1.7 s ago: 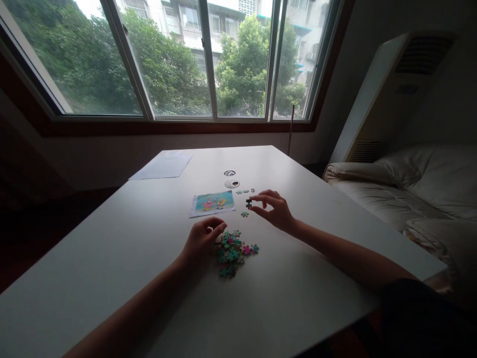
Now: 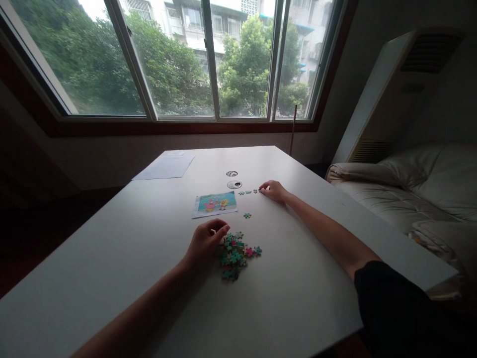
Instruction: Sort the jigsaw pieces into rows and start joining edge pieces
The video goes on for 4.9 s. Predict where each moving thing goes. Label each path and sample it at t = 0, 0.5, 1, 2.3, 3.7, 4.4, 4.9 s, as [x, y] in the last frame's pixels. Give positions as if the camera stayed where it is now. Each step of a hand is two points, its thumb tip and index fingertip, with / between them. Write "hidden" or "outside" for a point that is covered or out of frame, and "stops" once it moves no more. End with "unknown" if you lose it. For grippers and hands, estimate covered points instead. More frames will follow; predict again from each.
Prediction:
teal patterned jigsaw piece: [258, 251] [258, 251] [258, 251] [246, 233] [258, 213] stops
left hand: [229, 227]/[229, 231] [229, 227]/[228, 231] [230, 230]/[230, 234] [239, 239]/[242, 237] [230, 230]/[230, 231] stops
right hand: [262, 191]/[260, 190] [258, 200]/[254, 199] [265, 259]/[255, 251] [254, 236]/[253, 233] [263, 213]/[262, 212] stops

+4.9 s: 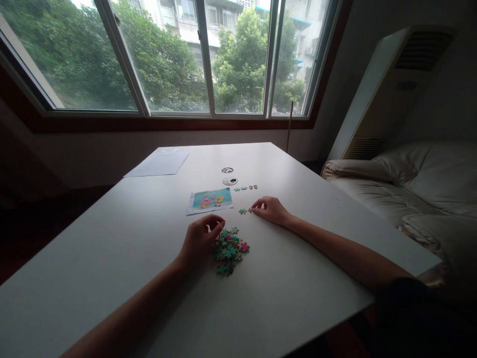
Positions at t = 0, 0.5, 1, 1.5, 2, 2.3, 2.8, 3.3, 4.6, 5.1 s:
pink jigsaw piece: [244, 247] [244, 245] [242, 233] [237, 228] [238, 231] [238, 232] [241, 224] [252, 203] [261, 209] [261, 208]
left hand: [223, 224]/[223, 226] [223, 224]/[223, 226] [230, 232]/[231, 233] [233, 232]/[235, 234] [233, 233]/[234, 236] [233, 234]/[235, 237] [231, 231]/[231, 234] [229, 231]/[231, 236] [230, 231]/[231, 236] [226, 232]/[230, 227]
right hand: [255, 209]/[253, 209] [252, 252]/[244, 243] [245, 236]/[246, 233] [242, 231]/[242, 227] [245, 232]/[244, 229] [245, 233]/[243, 232] [249, 223]/[247, 223] [260, 206]/[259, 206] [266, 209]/[266, 210] [259, 222]/[256, 218]

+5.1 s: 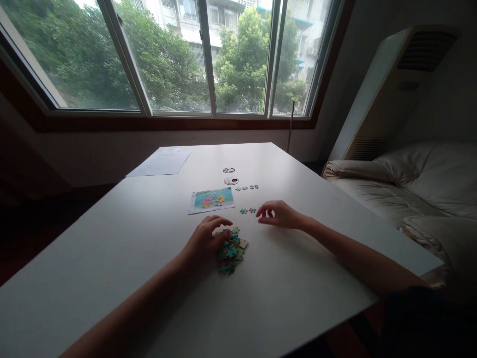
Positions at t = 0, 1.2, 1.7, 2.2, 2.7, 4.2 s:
green jigsaw edge piece: hidden [244, 224] [241, 227] [242, 229] [241, 224] [258, 194]
left hand: [228, 231]/[233, 226] [236, 232]/[238, 234] [236, 230]/[236, 233] [237, 231]/[238, 234] [236, 229]/[238, 231] [223, 222]/[222, 224]
right hand: [260, 221]/[258, 218] [249, 225]/[249, 228] [246, 234]/[243, 222] [247, 236]/[243, 225] [246, 230]/[245, 227] [262, 197]/[261, 197]

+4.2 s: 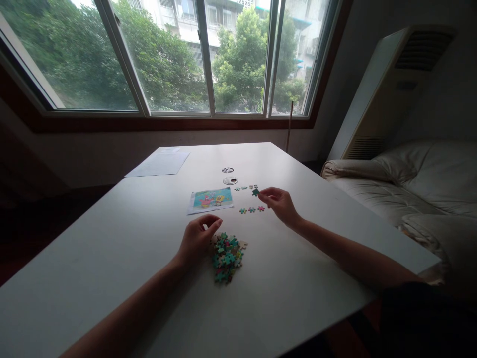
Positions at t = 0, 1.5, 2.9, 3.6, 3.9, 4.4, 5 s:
green jigsaw edge piece: [256, 193] [259, 185] stops
olive green jigsaw edge piece: [244, 246] [244, 246] [247, 242] [236, 226] [234, 223] [239, 219] [252, 203]
left hand: [222, 222]/[220, 224] [219, 220]/[219, 223] [221, 221]/[221, 225] [235, 233]/[235, 236] [232, 228]/[234, 230] [230, 226]/[231, 229] [222, 222]/[223, 228]
right hand: [260, 196]/[259, 197] [261, 182]/[260, 183] [251, 242]/[247, 243] [240, 226]/[238, 228] [241, 227]/[239, 222] [248, 221]/[245, 219] [260, 206]/[258, 204]

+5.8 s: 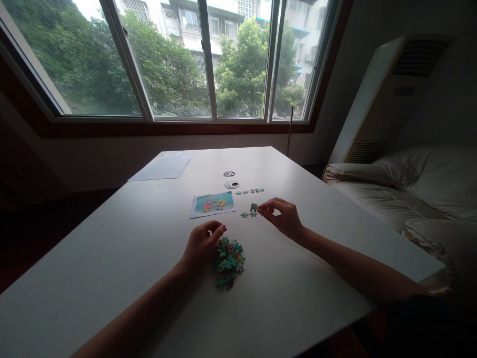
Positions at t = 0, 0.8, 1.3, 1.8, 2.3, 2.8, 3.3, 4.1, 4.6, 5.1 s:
olive green jigsaw edge piece: [254, 208] [270, 187] [266, 187] stops
green knobbed jigsaw piece: hidden hidden hidden hidden hidden hidden [236, 242] [237, 226] [237, 230] [235, 223]
left hand: [225, 228]/[225, 233] [224, 225]/[224, 231] [224, 225]/[223, 231] [224, 224]/[224, 230] [224, 225]/[224, 231] [224, 226]/[224, 232] [224, 226]/[224, 232] [231, 232]/[232, 225] [234, 232]/[232, 237] [233, 227]/[233, 233]
right hand: [261, 212]/[260, 210] [272, 188]/[272, 189] [270, 188]/[269, 188] [270, 188]/[269, 188] [269, 186]/[269, 187] [241, 258]/[230, 254] [240, 243]/[238, 242] [241, 225]/[241, 228] [239, 225]/[239, 228] [238, 233]/[239, 220]

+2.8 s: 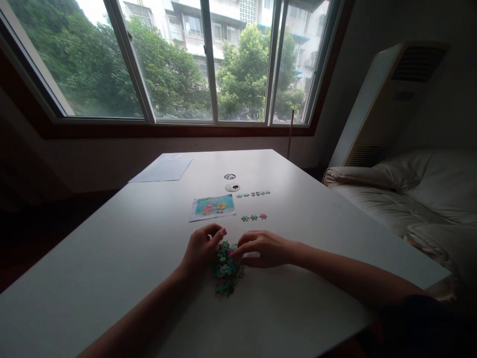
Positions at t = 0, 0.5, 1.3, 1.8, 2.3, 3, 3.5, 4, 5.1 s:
green knobbed jigsaw piece: hidden [237, 247] [239, 229] [238, 233] [236, 226] [245, 214] [251, 210] [250, 209] [274, 190]
left hand: [225, 231]/[225, 237] [225, 230]/[225, 237] [233, 238]/[234, 230] [235, 238]/[234, 243] [235, 232]/[234, 238] [223, 227]/[222, 233] stops
right hand: [243, 265]/[232, 260] [242, 249]/[240, 247] [243, 230]/[243, 233] [241, 231]/[241, 233] [240, 238]/[241, 225] [251, 223]/[248, 213] [254, 221]/[253, 210] [254, 219]/[252, 208] [274, 193]/[274, 191]

